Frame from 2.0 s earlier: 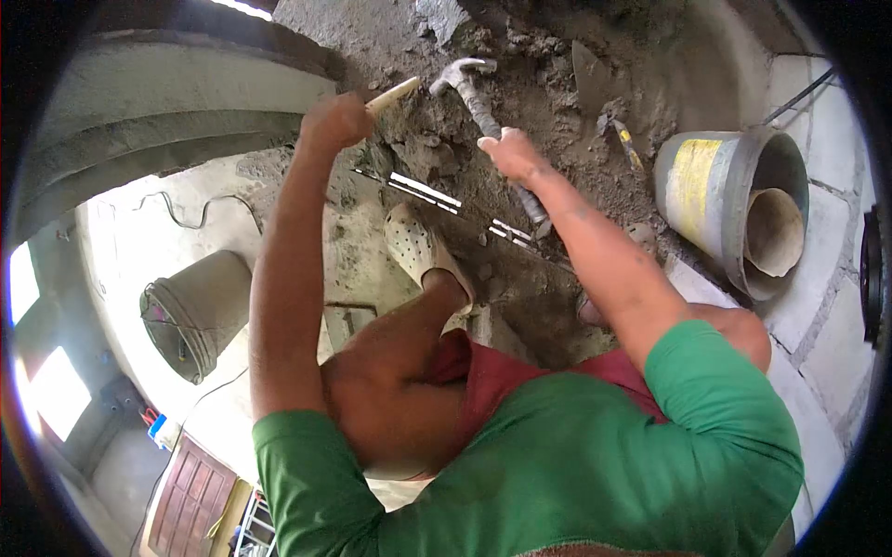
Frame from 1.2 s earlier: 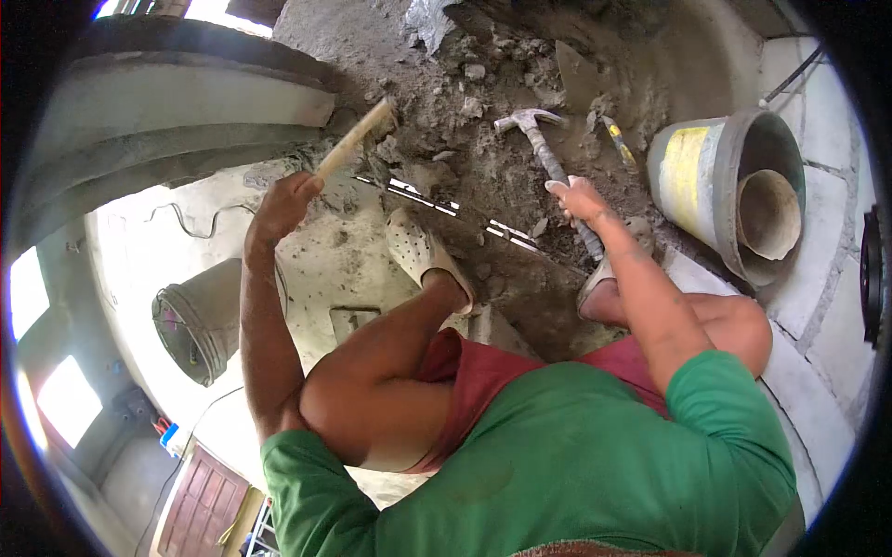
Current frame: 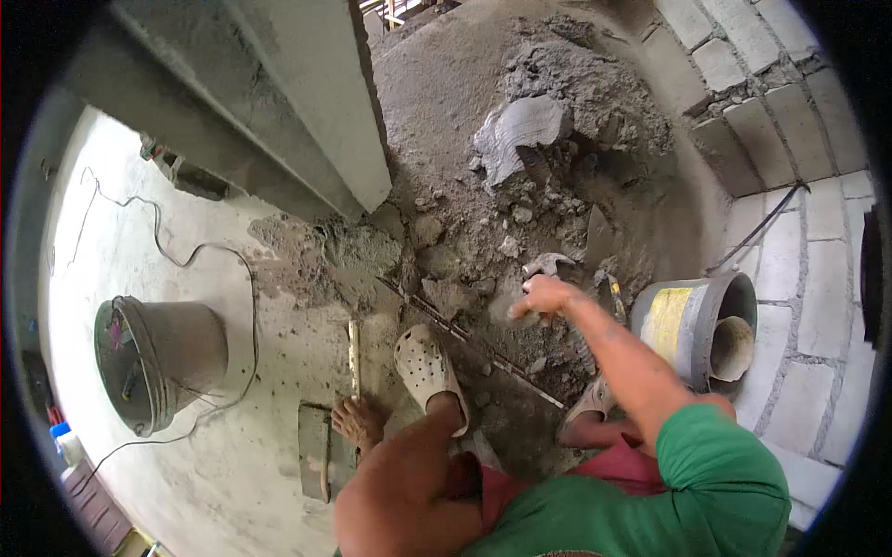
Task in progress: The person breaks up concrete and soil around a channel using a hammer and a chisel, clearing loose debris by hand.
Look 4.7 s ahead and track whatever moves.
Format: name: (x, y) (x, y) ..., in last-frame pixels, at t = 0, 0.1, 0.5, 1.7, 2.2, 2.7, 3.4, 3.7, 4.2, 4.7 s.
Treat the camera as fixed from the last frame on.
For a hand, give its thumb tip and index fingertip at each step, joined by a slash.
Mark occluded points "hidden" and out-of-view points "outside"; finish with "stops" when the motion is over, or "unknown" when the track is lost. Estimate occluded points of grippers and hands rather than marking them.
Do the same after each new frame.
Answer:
chisel with pale plastic pipe handle: (354, 365) (353, 365) (354, 365) (354, 365) (355, 364) (355, 364) (353, 362) (351, 365) (350, 364) (339, 391)
left hand: (364, 405)/(347, 405) (370, 416)/(354, 416) (425, 475)/(411, 475) (362, 405)/(348, 403) (360, 405)/(348, 403) (366, 410)/(355, 409) (404, 475)/(394, 474) (388, 464)/(378, 463) (373, 452)/(364, 452) (337, 450)/(337, 450)
right hand: (514, 303)/(530, 288) (528, 316)/(539, 302) (483, 165)/(478, 142) (442, 189)/(435, 163) (447, 289)/(443, 270) (492, 334)/(479, 314) (564, 320)/(575, 303) (504, 366)/(492, 343) (568, 393)/(563, 385) (583, 219)/(583, 217)

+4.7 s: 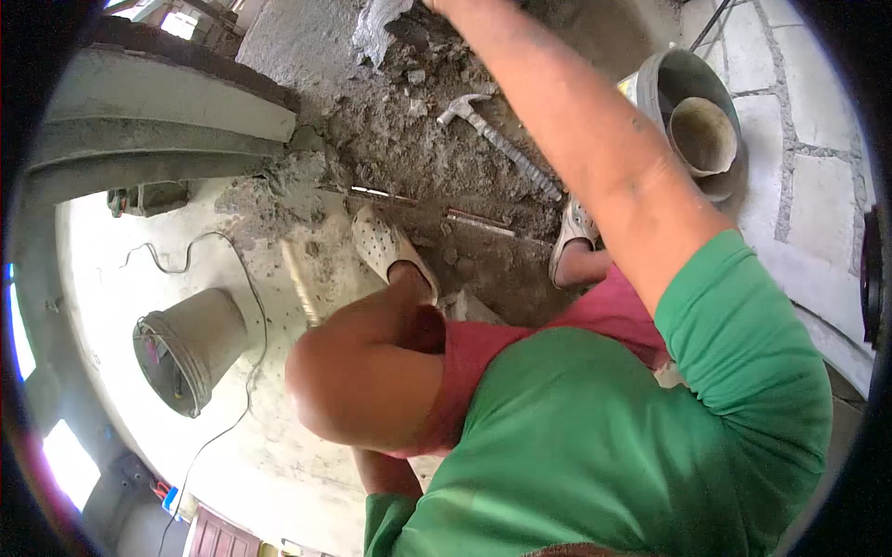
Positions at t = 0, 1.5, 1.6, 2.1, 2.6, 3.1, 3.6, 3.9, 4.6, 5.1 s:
claw hammer with wrapped handle: (502, 143) (591, 82) (591, 87) (528, 148) (528, 117) (582, 51) (575, 90) (567, 94) (528, 173) (525, 160)
chisel with pale plastic pipe handle: (302, 290) (443, 161) (448, 163) (450, 156) (449, 162) (449, 158) (446, 170) (443, 149) (475, 182) (477, 182)
left hand: (316, 343)/(320, 344) (439, 184)/(436, 187) (436, 183)/(434, 185) (442, 174)/(434, 176) (442, 179)/(433, 178) (443, 179)/(434, 182) (436, 182)/(436, 190) (437, 179)/(417, 173) (480, 210)/(469, 215) (480, 217)/(470, 220)
right hand: (390, 46)/(397, 44) (584, 85)/(587, 94) (584, 80)/(584, 89) (524, 145)/(533, 139) (527, 115)/(545, 102) (578, 5)/(586, 18) (565, 82)/(570, 100) (566, 95)/(567, 115) (526, 176)/(543, 186) (525, 166)/(541, 174)

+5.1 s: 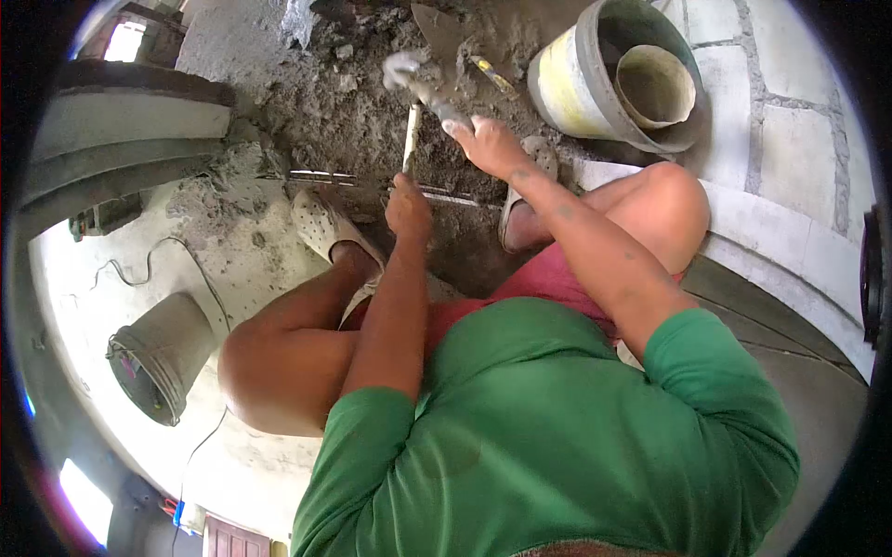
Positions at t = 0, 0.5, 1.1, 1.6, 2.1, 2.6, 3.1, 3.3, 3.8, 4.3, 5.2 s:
claw hammer with wrapped handle: (456, 123) (518, 117) (659, 162) (549, 110) (548, 55) (499, 66) (487, 108) (553, 33) (493, 89) (448, 93) (359, 105)
chisel with pale plastic pipe handle: (410, 150) (412, 152) (373, 142) (392, 119) (383, 114) (386, 115) (387, 114) (386, 116) (368, 116) (393, 157) (348, 145)
left hand: (415, 187)/(406, 191) (418, 179)/(410, 177) (371, 153)/(374, 160) (385, 130)/(375, 134) (377, 125)/(370, 126) (379, 125)/(373, 125) (376, 128)/(370, 127) (373, 128)/(368, 127) (375, 143)/(374, 152) (409, 187)/(404, 193) (352, 152)/(354, 161)
right hand: (448, 128)/(472, 135) (507, 122)/(529, 133) (660, 150)/(635, 161) (539, 96)/(529, 112) outside (486, 45)/(490, 40) (472, 104)/(477, 95) outside (483, 72)/(479, 74) (431, 93)/(432, 72) (351, 112)/(351, 97)

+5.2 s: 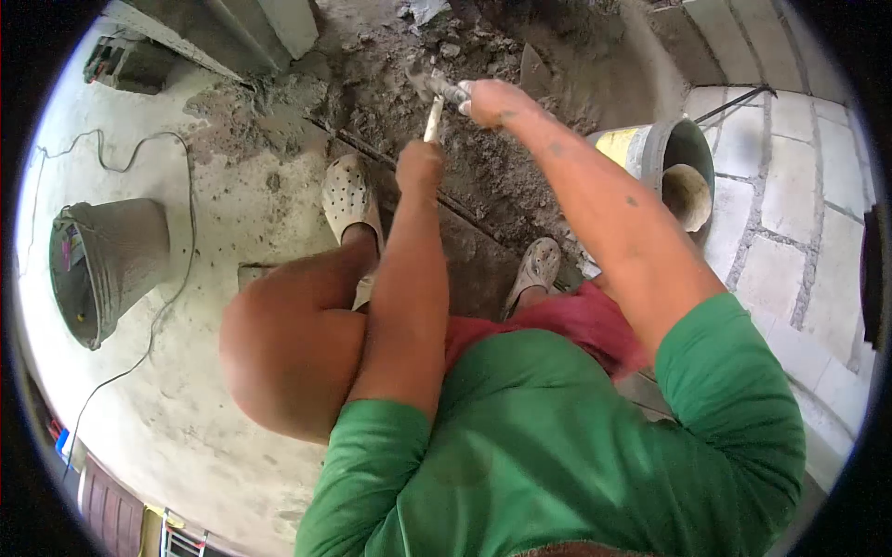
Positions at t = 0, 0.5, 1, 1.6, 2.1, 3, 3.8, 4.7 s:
claw hammer with wrapped handle: (474, 103) (567, 51) (540, 128) (534, 127) (598, 61) (510, 89) (559, 22) (499, 109)
chisel with pale plastic pipe handle: (431, 132) (438, 114) (460, 99) (447, 109) (432, 122) (425, 127) stops
left hand: (433, 141)/(425, 150) (436, 125)/(426, 125) (454, 102)/(444, 100) (438, 116)/(426, 115) (426, 140)/(415, 144) (419, 142)/(409, 149) (414, 137)/(402, 148) (413, 141)/(400, 150)
right hand: (467, 105)/(468, 92) (549, 21)/(548, 6) (540, 116)/(543, 107) (533, 117)/(537, 105) (586, 29)/(599, 10) (495, 84)/(499, 75) (520, 7)/outside (487, 84)/(498, 84)

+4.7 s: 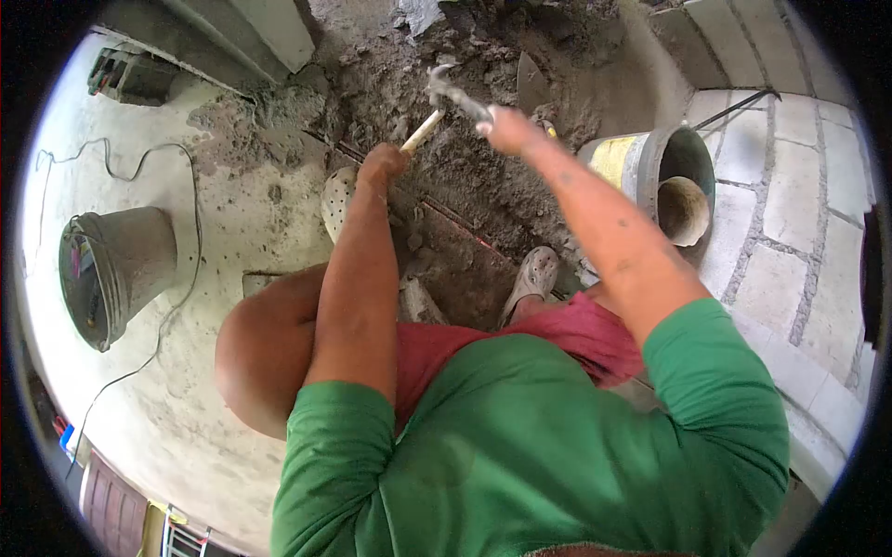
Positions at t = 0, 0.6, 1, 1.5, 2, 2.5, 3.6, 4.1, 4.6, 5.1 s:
claw hammer with wrapped handle: (491, 121) (558, 137) (529, 193) (525, 186) (525, 186) (525, 186) hidden (526, 190) (518, 251) (543, 279)
chisel with pale plastic pipe handle: (415, 139) (407, 188) (424, 46) (402, 37) outside outside outside outside (569, 26) (560, 22)
left hand: (409, 153)/(397, 161) (408, 201)/(399, 211) (409, 96)/(380, 106) (377, 69)/(349, 76) (437, 26)/(402, 41) (461, 19)/(421, 45) (394, 15)/(369, 29) (421, 18)/(388, 49) (533, 44)/(496, 57) (527, 40)/(495, 55)
right hand: (477, 98)/(489, 96) (552, 141)/(557, 145) (525, 191)/(531, 186) (463, 184)/(464, 164) (546, 22)/(540, 27) (496, 183)/(502, 162) (482, 28)/(470, 32) (526, 221)/(539, 214) (509, 266)/(513, 277) (528, 295)/(536, 297)

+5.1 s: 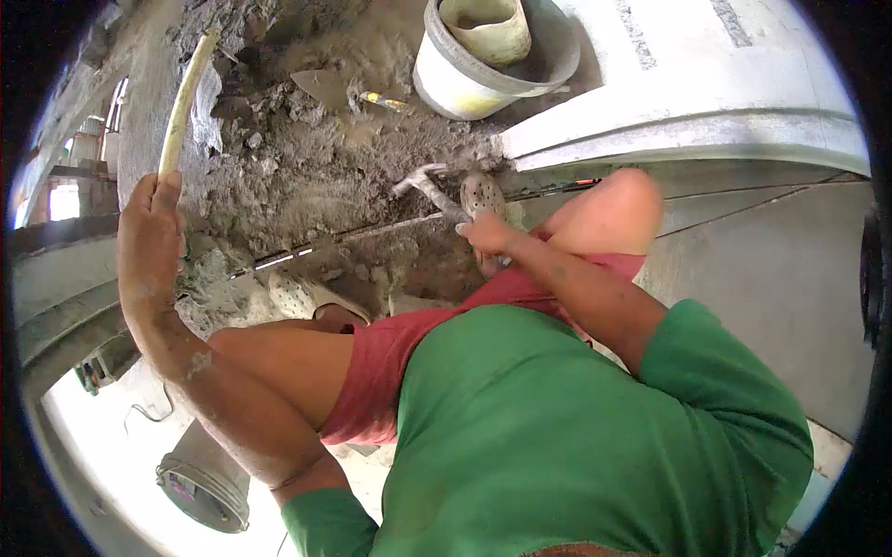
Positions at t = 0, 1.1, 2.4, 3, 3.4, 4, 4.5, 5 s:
claw hammer with wrapped handle: (457, 214) (499, 166) (479, 185) (476, 185) (477, 180) (477, 186) (436, 174) (299, 87)
chisel with pale plastic pipe handle: (176, 132) (186, 122) (146, 175) (261, 216) (272, 241) (338, 206) (233, 224) (243, 199)
left hand: (173, 174)/(180, 196) (182, 152)/(180, 180) (152, 185)/(154, 208) (269, 223)/(270, 234) (294, 246)/(296, 256) (355, 220)/(352, 230) (246, 228)/(247, 237) (242, 219)/(237, 223)
right hand: (456, 240)/(470, 231) (505, 175)/(507, 175) (486, 194)/(490, 187) (487, 192)/(488, 188) (488, 185)/(488, 181) (482, 196)/(487, 187) (431, 179)/(442, 180) (275, 92)/(287, 98)

